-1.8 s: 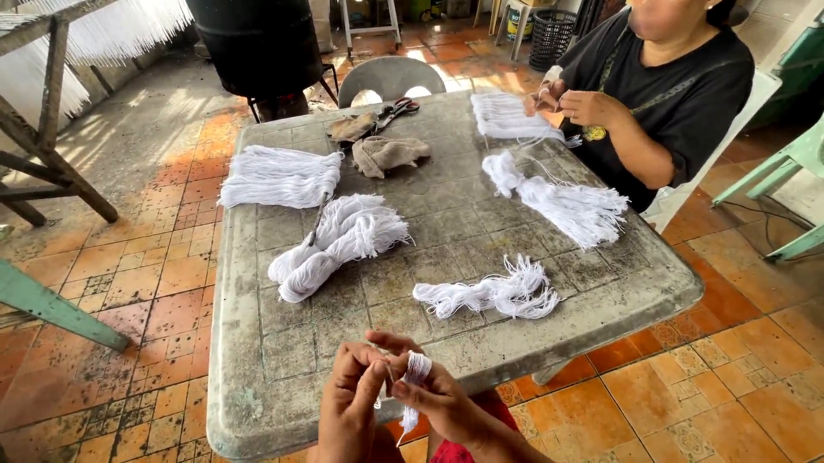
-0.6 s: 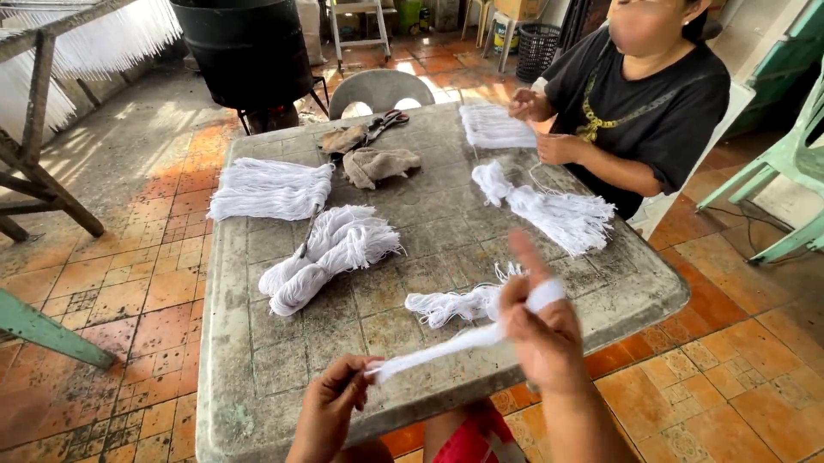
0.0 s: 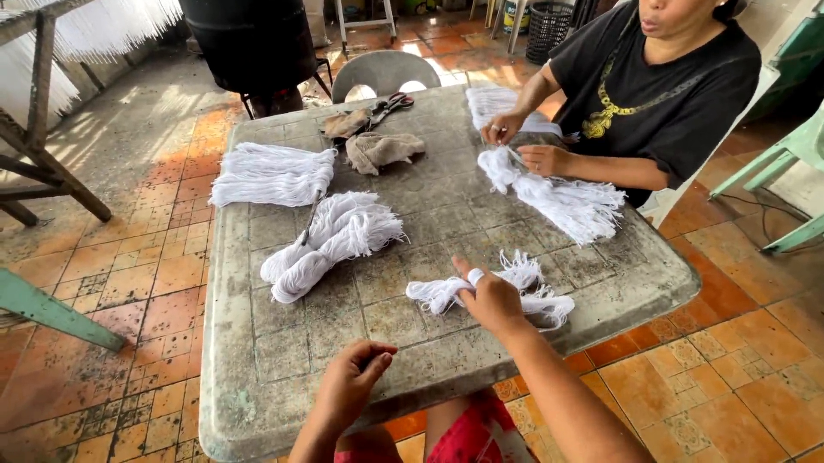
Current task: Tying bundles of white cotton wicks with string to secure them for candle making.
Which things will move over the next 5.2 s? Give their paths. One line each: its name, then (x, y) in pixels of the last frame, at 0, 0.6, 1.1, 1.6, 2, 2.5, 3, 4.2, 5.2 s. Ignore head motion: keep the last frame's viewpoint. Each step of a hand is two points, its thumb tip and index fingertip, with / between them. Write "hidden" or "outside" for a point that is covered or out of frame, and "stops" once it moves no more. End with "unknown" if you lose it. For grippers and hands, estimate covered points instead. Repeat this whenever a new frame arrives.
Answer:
looped bunch of knotted white wicks: (534, 304) (531, 305) (532, 306) (448, 337) (433, 364) (448, 351) (447, 353) (425, 384) (412, 380)
left hand: (390, 356)/(397, 352) (420, 306)/(415, 305) (142, 300)/(142, 306) (363, 359)/(361, 359) (352, 362)/(352, 378) (260, 363)/(258, 366) (317, 378)/(314, 380) (384, 375)/(395, 348) (374, 363)/(372, 359)
right hand: (459, 290)/(456, 256) (460, 294)/(457, 274) (467, 290)/(465, 261) (377, 374)/(371, 342) (422, 313)/(422, 320) (456, 297)/(455, 300) (456, 299)/(454, 300) (385, 382)/(390, 352) (390, 370)/(388, 371)

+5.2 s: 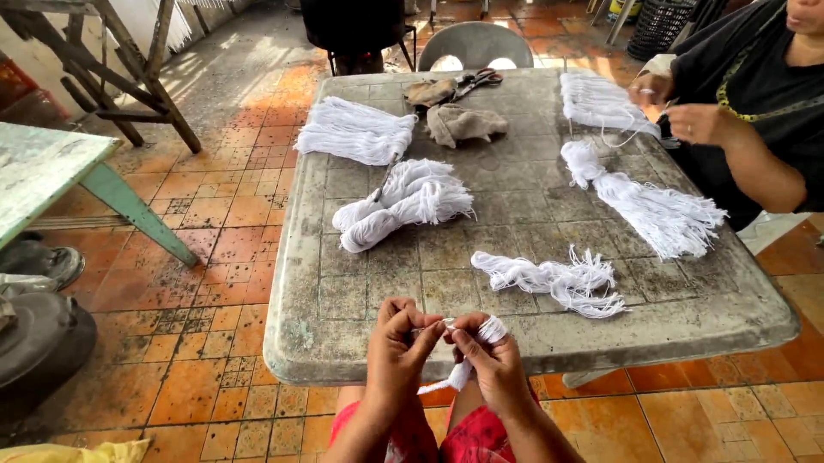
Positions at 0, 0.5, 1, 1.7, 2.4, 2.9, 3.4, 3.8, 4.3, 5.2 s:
looped bunch of knotted white wicks: (476, 350) (483, 358) (480, 350) (616, 284) (547, 305) (497, 328) (508, 338) (507, 338) (502, 342) (498, 338)
left hand: (441, 325)/(440, 322) (448, 333)/(445, 334) (457, 334)/(458, 340) (497, 290)/(488, 288) (303, 282)/(308, 279) (436, 353)/(432, 351) (351, 298)/(339, 312) (385, 303)/(383, 300) (349, 304)/(345, 304) (397, 313)/(395, 291)
right hand: (456, 335)/(453, 336) (467, 335)/(463, 334) (471, 363)/(465, 351) (574, 275)/(622, 236) (501, 295)/(501, 273) (456, 330)/(452, 331) (527, 290)/(519, 293) (527, 289)/(519, 289) (514, 293)/(508, 293) (461, 330)/(465, 329)

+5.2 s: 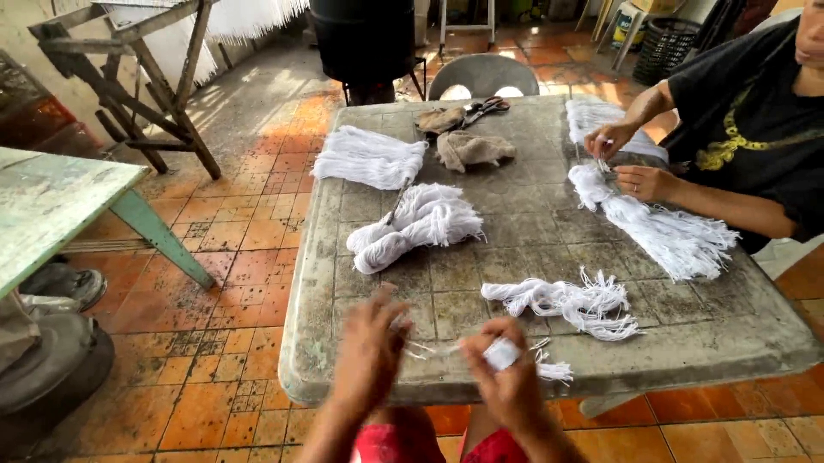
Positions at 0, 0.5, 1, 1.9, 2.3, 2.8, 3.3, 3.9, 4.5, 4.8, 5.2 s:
looped bunch of knotted white wicks: (507, 355) (547, 343) (501, 355) (479, 378) (521, 349) (491, 368) (598, 344) (557, 311) (542, 321) (534, 319) (555, 351)
small loose skein of white strings: (561, 300) (561, 300) (561, 300) (561, 300) (561, 300) (561, 300) (561, 300) (561, 300) (561, 300) (561, 300) (537, 309)
left hand: (408, 331)/(406, 309) (406, 354)/(416, 343) (446, 346)/(452, 312) (460, 335)/(455, 336) (461, 345)/(457, 348) (465, 344)/(467, 342) (478, 359)/(470, 365) (482, 330)/(481, 339) (497, 314)/(494, 315) (496, 323)/(490, 307) (421, 296)/(417, 301)
right hand: (471, 347)/(475, 346) (512, 327)/(513, 326) (463, 349)/(470, 342) (475, 346)/(472, 351) (479, 344)/(481, 341) (492, 356)/(480, 343) (665, 289)/(660, 269) (522, 308)/(521, 309) (510, 314)/(502, 319) (506, 316)/(501, 318) (541, 294)/(532, 292)

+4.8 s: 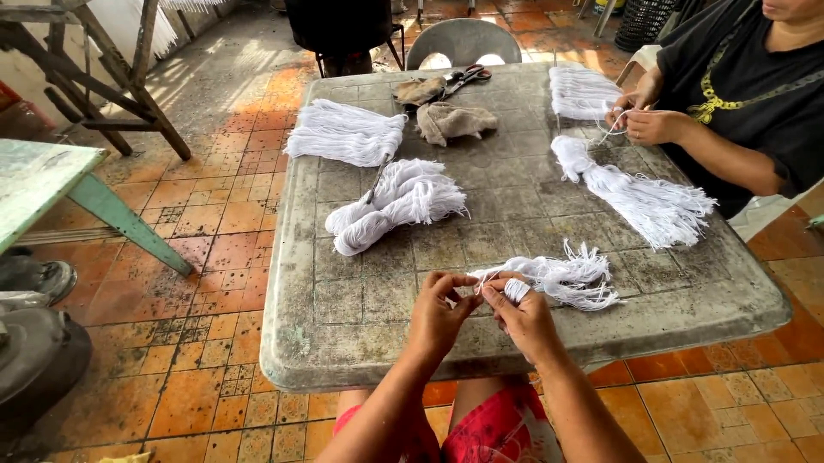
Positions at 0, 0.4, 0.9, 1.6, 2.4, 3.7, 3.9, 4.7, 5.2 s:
looped bunch of knotted white wicks: (518, 293) (539, 323) (547, 297) (475, 298) (507, 351) (500, 351) (500, 347) (472, 354) (458, 357)
small loose skein of white strings: (547, 275) (520, 283) (527, 281) (545, 275) stops
left hand: (480, 299)/(474, 282) (403, 275)/(399, 280) (216, 269)/(214, 266) (423, 311)/(420, 304) (318, 289)/(313, 304) (340, 301)/(334, 303) (346, 300)/(334, 288) (445, 331)/(451, 302) (447, 333)/(445, 332)
right hand: (490, 291)/(484, 294) (524, 268)/(515, 266) (549, 257)/(554, 240) (431, 311)/(431, 307) (506, 289)/(507, 296) (484, 303)/(483, 304) (509, 291)/(506, 281) (441, 328)/(446, 305) (455, 321)/(443, 324)

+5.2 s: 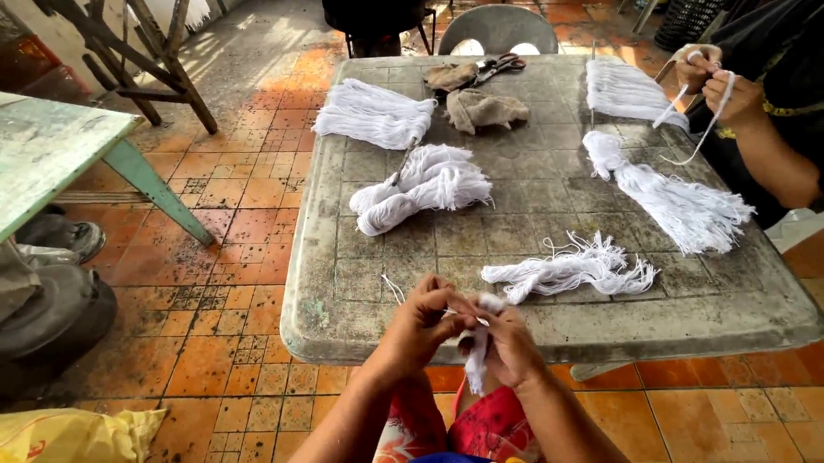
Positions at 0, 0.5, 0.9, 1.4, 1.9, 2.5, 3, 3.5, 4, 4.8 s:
looped bunch of knotted white wicks: (479, 345) (484, 340) (503, 334) (489, 335) (674, 332) (634, 319) (535, 333) (509, 333) (533, 332) (532, 333)
left hand: (472, 320)/(470, 318) (465, 303)/(459, 303) (468, 304)/(466, 308) (478, 306)/(475, 311) (511, 265)/(507, 267) (422, 203)/(430, 210) (375, 244)/(387, 244) (362, 251)/(364, 250) (333, 263)/(332, 263) (401, 295)/(400, 297)
right hand: (479, 309)/(466, 311) (477, 305)/(472, 307) (482, 306)/(483, 306) (487, 335)/(467, 315) (703, 278)/(800, 265) (565, 285)/(602, 234) (481, 296)/(472, 278) (496, 286)/(494, 288) (540, 269)/(536, 271) (541, 269)/(536, 271)

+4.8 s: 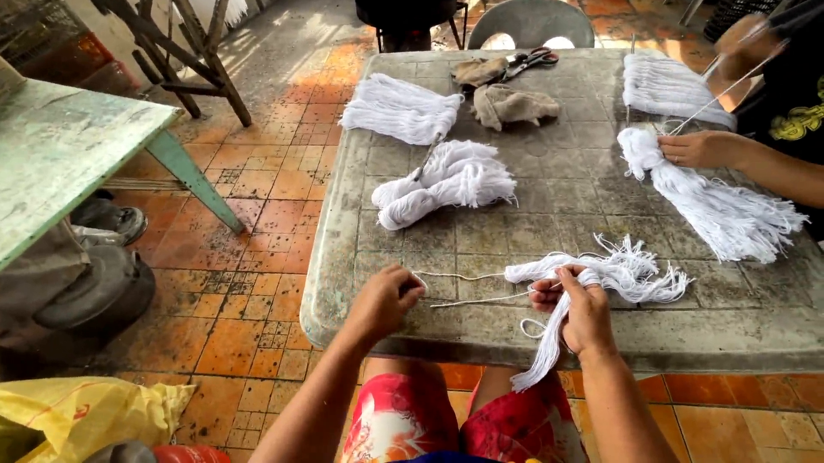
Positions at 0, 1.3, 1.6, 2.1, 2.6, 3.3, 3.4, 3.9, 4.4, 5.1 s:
looped bunch of knotted white wicks: (552, 334) (513, 329) (530, 326) (516, 312) (504, 323) (496, 334) (488, 347) (614, 326) (633, 318) (571, 326)
left hand: (420, 288)/(419, 291) (480, 326)/(486, 305) (474, 324)/(469, 323) (468, 304)/(462, 305) (470, 298)/(464, 302) (480, 307)/(480, 304) (481, 314)/(480, 313) (472, 345)/(465, 345) (438, 326)/(436, 325) (454, 313)/(460, 311)
right hand: (564, 269)/(560, 271) (470, 323)/(468, 321) (483, 320)/(483, 317) (478, 315)/(477, 316) (478, 300)/(484, 297) (477, 353)/(478, 348) (453, 386)/(457, 358) (682, 268)/(682, 224) (543, 279)/(540, 247) (489, 350)/(488, 346)

